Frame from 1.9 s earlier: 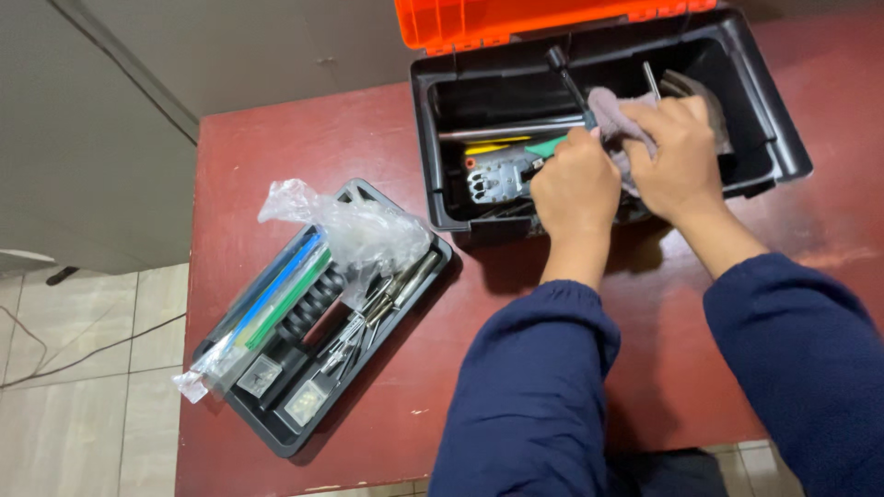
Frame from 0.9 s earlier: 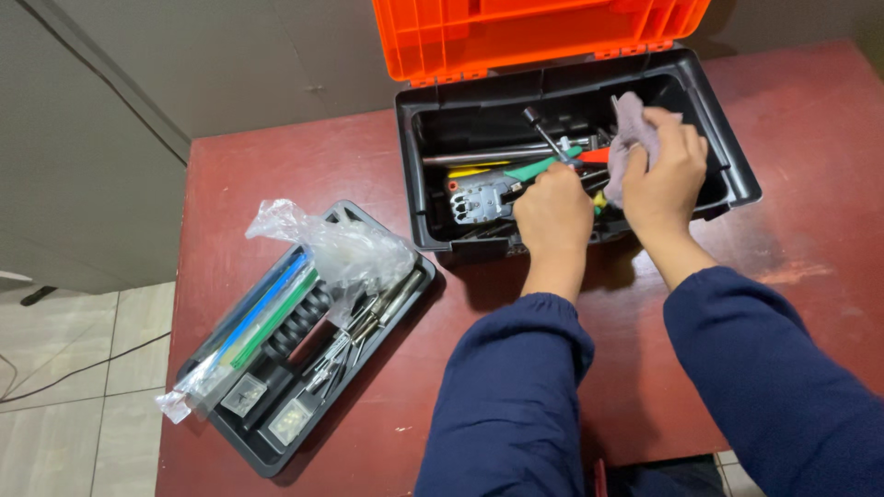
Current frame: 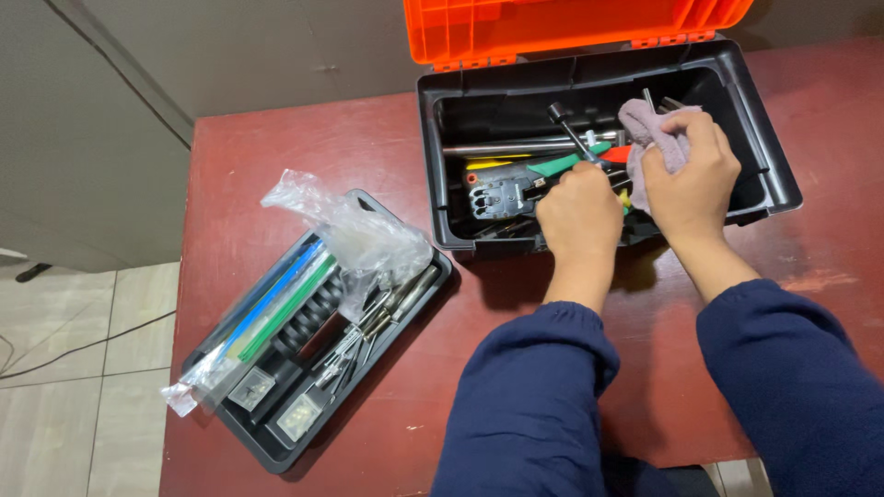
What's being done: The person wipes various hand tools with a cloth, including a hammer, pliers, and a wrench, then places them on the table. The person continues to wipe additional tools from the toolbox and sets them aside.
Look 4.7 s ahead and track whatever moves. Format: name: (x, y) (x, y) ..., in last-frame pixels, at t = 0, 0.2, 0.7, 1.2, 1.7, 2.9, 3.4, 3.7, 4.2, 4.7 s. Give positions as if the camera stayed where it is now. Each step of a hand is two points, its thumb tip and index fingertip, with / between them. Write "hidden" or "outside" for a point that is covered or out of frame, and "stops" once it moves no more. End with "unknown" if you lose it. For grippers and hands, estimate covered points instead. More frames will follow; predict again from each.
Y-shaped socket wrench: (586, 152) (589, 152) (594, 147) (631, 121) (576, 130) (592, 131) (581, 130) (584, 131) (580, 134) (591, 135)
lilac cloth: (651, 141) (651, 140) (627, 153) (659, 139) (616, 162) (642, 128) (619, 134) (629, 127) (621, 132) (627, 135)
left hand: (594, 176)/(588, 186) (597, 171)/(590, 183) (598, 175)/(590, 179) (642, 154)/(613, 163) (583, 145)/(574, 133) (604, 150)/(588, 158) (598, 151)/(581, 155) (597, 148)/(582, 158) (599, 147)/(580, 153) (605, 150)/(591, 156)
right hand: (658, 151)/(669, 136) (659, 147)/(665, 129) (626, 178)/(634, 151) (647, 143)/(654, 132) (617, 178)/(608, 147) (647, 150)/(649, 125) (619, 162)/(628, 134) (629, 152)/(634, 125) (616, 168)/(623, 140) (627, 164)/(630, 138)

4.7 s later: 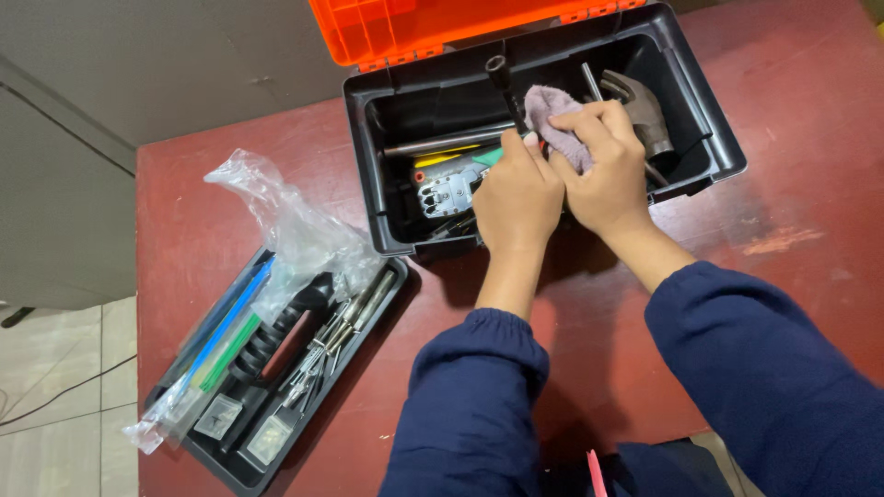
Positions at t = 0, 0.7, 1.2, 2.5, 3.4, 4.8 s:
Y-shaped socket wrench: (521, 124) (531, 125) (531, 123) (524, 125) (546, 111) (499, 118)
lilac cloth: (555, 121) (573, 113) (561, 121) (559, 129) (569, 139) (549, 144)
left hand: (535, 139)/(525, 146) (542, 138)/(530, 150) (556, 140)/(532, 148) (538, 142)/(530, 157) (550, 137)/(525, 159) (540, 141)/(506, 143)
right hand: (560, 151)/(558, 124) (582, 135)/(579, 103) (569, 144)/(565, 121) (565, 150)/(559, 121) (554, 137)/(559, 120) (547, 151)/(547, 133)

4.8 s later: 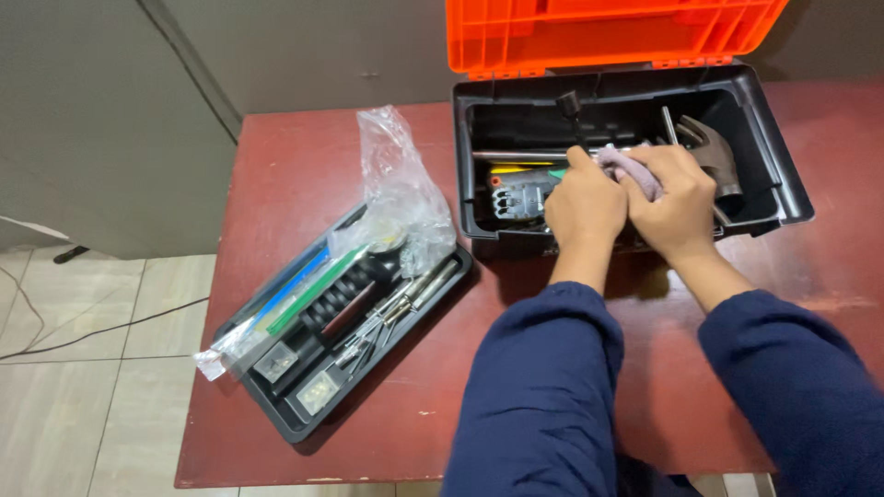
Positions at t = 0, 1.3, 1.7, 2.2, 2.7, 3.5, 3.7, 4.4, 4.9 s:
Y-shaped socket wrench: (581, 141) (594, 142) (582, 132) (591, 141) (593, 136) (740, 185) (838, 193) outside outside
lilac cloth: (628, 168) (622, 177) (628, 168) (624, 167) (632, 162) (770, 242) (859, 271) outside outside
left hand: (618, 165)/(583, 164) (618, 183)/(585, 173) (601, 159)/(582, 163) (607, 166)/(583, 173) (608, 162)/(586, 171) (724, 162)/(706, 186) (817, 170)/(789, 190) outside/(880, 288) outside
right hand: (625, 174)/(628, 158) (618, 196)/(617, 177) (636, 185)/(631, 160) (616, 169)/(633, 161) (627, 163)/(637, 152) (830, 196)/(778, 190) outside/(882, 220) outside outside

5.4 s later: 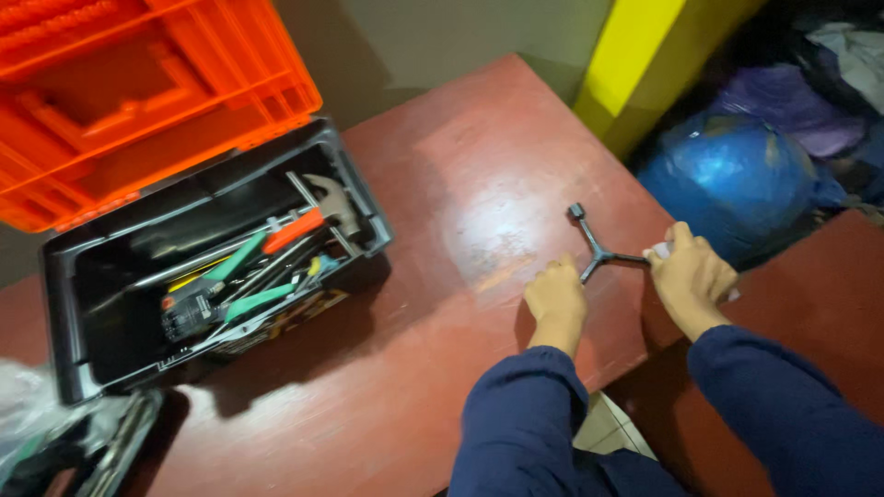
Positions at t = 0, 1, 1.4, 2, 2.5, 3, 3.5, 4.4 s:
Y-shaped socket wrench: (601, 255) (591, 252) (596, 249) (563, 259) stops
lilac cloth: (666, 257) (668, 286) (705, 255) (659, 229) (449, 165) (309, 214) (334, 244) (299, 207)
green-handled crimping pliers: (221, 295) (221, 295) (221, 295) (221, 295) (221, 295) (221, 295) (223, 288) (205, 200)
left hand: (578, 284)/(568, 266) (592, 291)/(599, 256) (575, 280)/(589, 245) (573, 268)/(570, 241) (417, 282)/(407, 265) (248, 291)/(246, 305) (237, 297)/(252, 309) (236, 223)/(240, 225)
right hand: (651, 252)/(672, 240) (664, 272)/(648, 256) (694, 268)/(669, 251) (646, 243)/(631, 230) (437, 193)/(423, 184) (304, 250)/(304, 242) (324, 282)/(348, 266) (294, 227)/(301, 243)

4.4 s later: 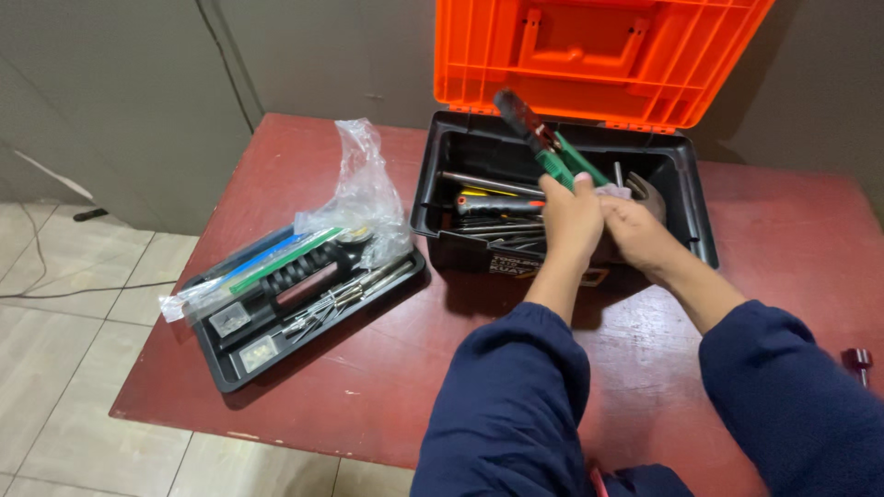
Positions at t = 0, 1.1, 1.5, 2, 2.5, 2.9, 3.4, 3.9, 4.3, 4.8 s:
lilac cloth: (613, 193) (602, 192) (591, 202) (583, 235) (598, 228) (596, 227) (609, 220) (671, 200) (664, 197) (634, 193)
green-handled crimping pliers: (548, 146) (553, 169) (553, 171) (552, 178) (544, 185) (553, 189) (548, 187) (557, 199) stops
left hand: (582, 176)/(565, 179) (583, 239)/(515, 181) (550, 211)/(516, 164) (541, 218)/(509, 158) (525, 223)/(514, 186) (523, 225)/(524, 188) (528, 217)/(515, 168) (532, 219)/(523, 203) (532, 219)/(526, 203) (525, 226)/(526, 192)
right hand: (598, 205)/(585, 220) (575, 198)/(577, 224) (557, 211)/(551, 214) (565, 213)/(564, 224) (593, 206)/(591, 210) (591, 204)/(589, 207) (612, 200)/(612, 199) (681, 181)/(721, 178) (670, 178)/(702, 175) (626, 185)/(663, 184)

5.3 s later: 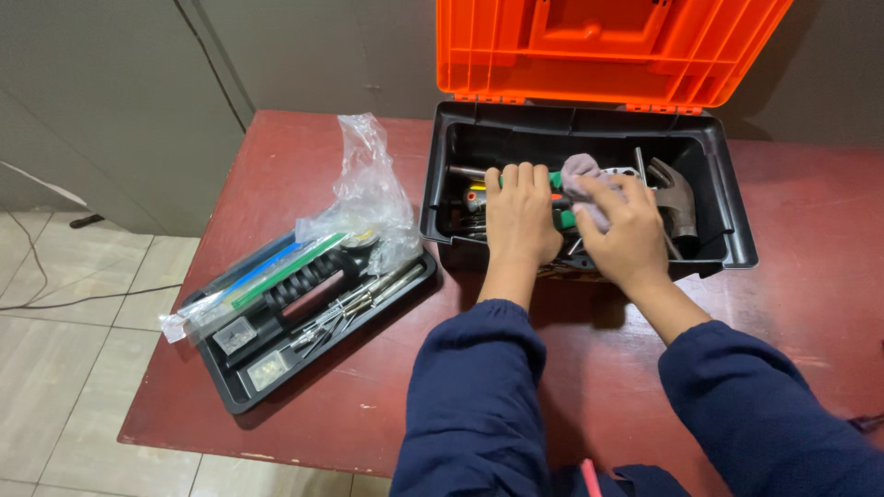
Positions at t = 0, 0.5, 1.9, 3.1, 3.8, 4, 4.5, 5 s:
lilac cloth: (586, 186) (614, 185) (605, 173) (612, 174) (614, 174) (618, 174) (599, 180) (604, 176)
right hand: (586, 210)/(588, 182) (613, 196)/(615, 176) (603, 204)/(602, 170) (598, 187)/(601, 173) (609, 195)/(610, 177) (611, 197)/(613, 176) (600, 209)/(597, 187) (597, 210)/(595, 182)

